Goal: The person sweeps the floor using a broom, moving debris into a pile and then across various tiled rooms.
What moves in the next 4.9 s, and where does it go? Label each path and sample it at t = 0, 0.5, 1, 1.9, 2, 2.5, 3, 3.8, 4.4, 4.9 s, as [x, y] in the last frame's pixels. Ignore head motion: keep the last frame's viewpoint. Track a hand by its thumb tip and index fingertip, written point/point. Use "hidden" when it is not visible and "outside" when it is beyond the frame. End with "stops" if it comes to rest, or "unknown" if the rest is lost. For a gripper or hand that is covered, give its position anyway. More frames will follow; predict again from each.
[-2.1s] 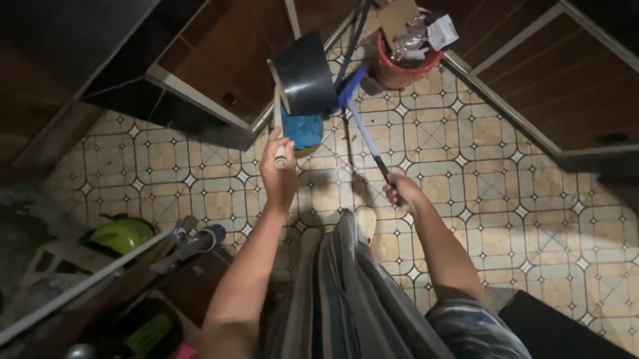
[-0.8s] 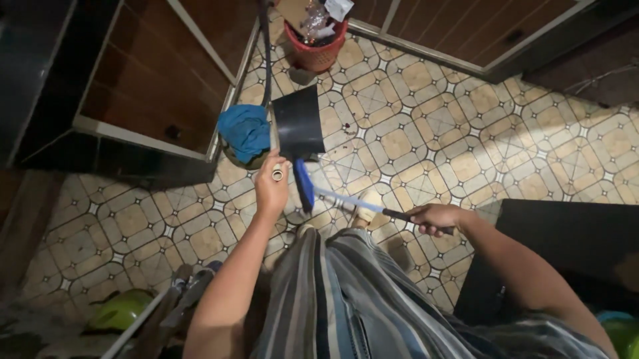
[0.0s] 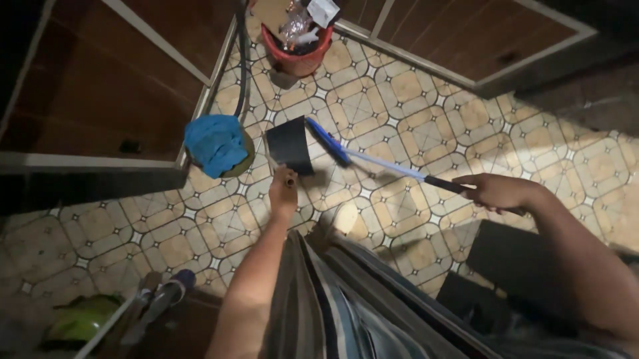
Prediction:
blue broom with black bristles: [371, 160] [392, 60] [383, 89] [353, 108] [358, 117] [331, 135] [333, 111] [343, 101] [337, 91] [337, 83]
black long-handled dustpan: [289, 146] [304, 131] [301, 126] [282, 109] [282, 109] [280, 101] [282, 106] [271, 105] outside outside
left hand: [292, 175]/[286, 166] [311, 156]/[308, 156] [305, 146]/[304, 147] [280, 137]/[279, 136] [279, 139]/[278, 139] [273, 129]/[274, 129] [274, 132]/[273, 130] [250, 101]/[248, 101] [243, 4]/outside [279, 58]/[285, 52]
right hand: [463, 195]/[453, 181] [426, 97]/[424, 98] [447, 113]/[445, 97] [414, 149]/[414, 136] [425, 162]/[428, 147] [350, 203]/[357, 193] [345, 179]/[353, 169] [377, 172]/[375, 168] [362, 94]/[362, 93] [356, 91]/[349, 91]

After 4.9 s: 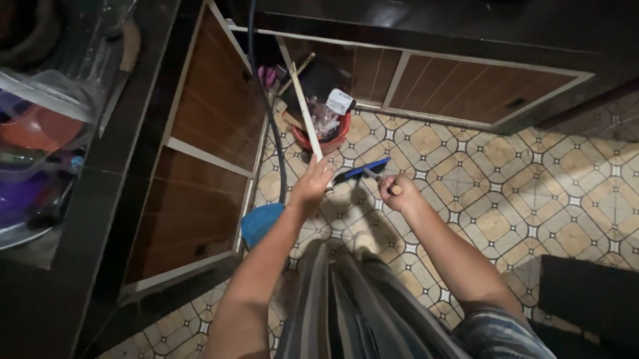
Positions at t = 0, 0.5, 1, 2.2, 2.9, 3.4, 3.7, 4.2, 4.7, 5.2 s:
blue broom with black bristles: [369, 173] [372, 177] [386, 180] [355, 120] [360, 94] [360, 68] [366, 58] [364, 62] [377, 106] [440, 145]
black long-handled dustpan: [312, 84] [299, 80] [326, 107] [317, 109] [330, 113] [330, 113] [329, 112] [328, 117] [320, 110] [320, 110]
left hand: [325, 178]/[329, 174] [318, 177]/[325, 171] [307, 142]/[306, 136] [306, 24]/[308, 18] [330, 13]/[325, 13] [331, 9]/[327, 6] [329, 5]/outside [323, 20]/[308, 10] [351, 89]/[350, 80] [376, 128]/[376, 120]
right hand: [387, 176]/[381, 177] [389, 184]/[384, 185] [408, 188]/[404, 191] [377, 141]/[381, 143] [374, 110]/[377, 110] [371, 59]/[370, 60] [374, 57]/[376, 56] [374, 67]/[372, 66] [398, 149]/[397, 150] [420, 185]/[425, 180]

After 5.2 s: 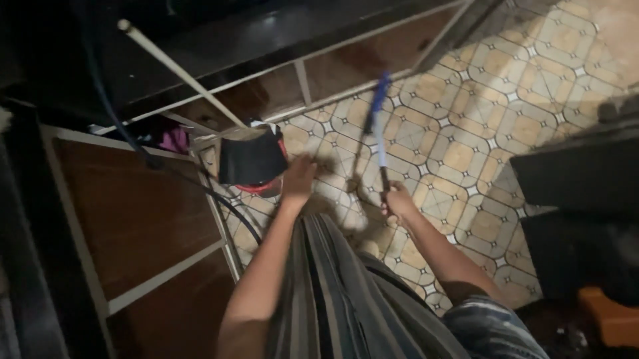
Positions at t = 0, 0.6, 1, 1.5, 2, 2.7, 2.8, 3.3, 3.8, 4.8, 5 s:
blue broom with black bristles: [380, 145] [435, 182] [434, 182] [488, 228] [486, 325] [548, 289] [552, 304] [558, 173] [476, 160] [512, 102] [504, 101]
left hand: [313, 167]/[308, 158] [379, 182]/[374, 169] [412, 181]/[411, 169] [467, 221]/[474, 212] [476, 245]/[478, 235] [514, 210]/[517, 201] [525, 206]/[526, 196] [545, 185]/[539, 173] [562, 154]/[561, 142] [578, 57]/[575, 47] [585, 50]/[582, 39]
right hand: [383, 193]/[386, 184] [472, 225]/[466, 218] [459, 242]/[456, 234] [469, 308]/[474, 296] [450, 315]/[451, 315] [516, 318]/[515, 319] [531, 306]/[529, 307] [553, 203]/[551, 203] [515, 216]/[515, 222] [564, 144]/[560, 142] [547, 129]/[552, 134]

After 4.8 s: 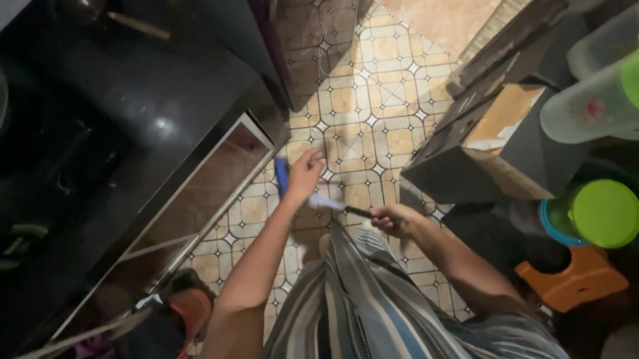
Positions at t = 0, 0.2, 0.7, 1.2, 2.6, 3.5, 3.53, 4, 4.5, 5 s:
blue broom with black bristles: [313, 200] [312, 197] [390, 68] [378, 115] [432, 29] outside outside outside outside outside
left hand: [322, 161]/[319, 149] [328, 147]/[325, 136] [351, 82]/[346, 72] [380, 49]/[374, 43] outside outside outside outside outside outside
right hand: [375, 214]/[371, 212] [361, 199]/[365, 204] [406, 104]/[408, 104] [433, 114]/[436, 117] [439, 45]/[441, 48] outside outside outside outside outside

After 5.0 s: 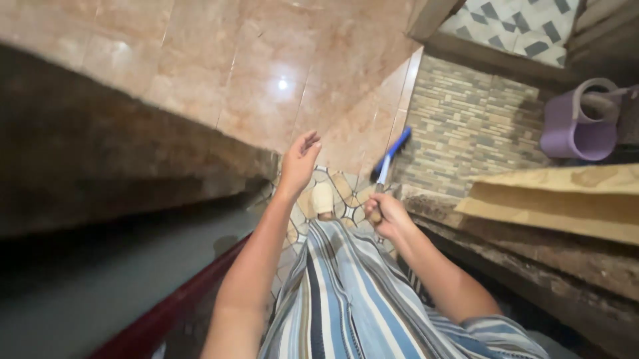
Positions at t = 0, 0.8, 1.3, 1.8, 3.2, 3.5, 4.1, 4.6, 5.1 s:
blue broom with black bristles: [385, 167] [393, 76] [325, 21] outside outside outside outside outside outside
left hand: [318, 145]/[315, 132] [323, 64]/[323, 55] [317, 2]/outside outside outside outside outside outside outside
right hand: [371, 197]/[374, 199] [391, 134]/[393, 131] [348, 62]/[355, 65] [411, 24]/[412, 22] outside outside outside outside outside

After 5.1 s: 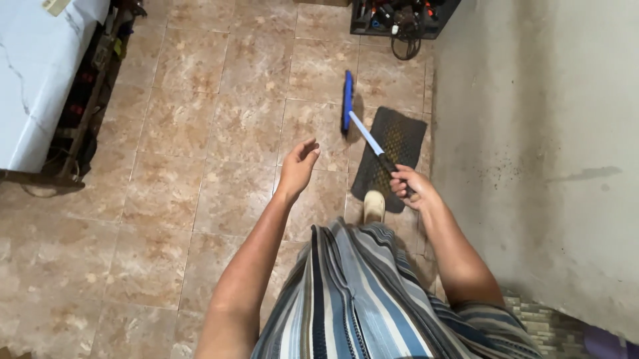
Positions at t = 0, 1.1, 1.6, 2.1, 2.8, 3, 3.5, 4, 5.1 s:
blue broom with black bristles: [362, 130] [314, 174] [420, 88] [336, 89] [344, 13] [299, 34] [222, 28] outside outside
left hand: [316, 151]/[314, 139] [325, 131]/[323, 122] [338, 79]/[334, 72] [333, 54]/[326, 50] [263, 26]/[258, 25] [232, 24]/[227, 22] [202, 4]/[197, 4] outside [98, 1]/[95, 9]
right hand: [395, 175]/[395, 164] [330, 194]/[335, 194] [426, 121]/[427, 118] [349, 118]/[350, 118] [343, 37]/[344, 34] [294, 69]/[294, 69] [270, 16]/[274, 18] outside outside

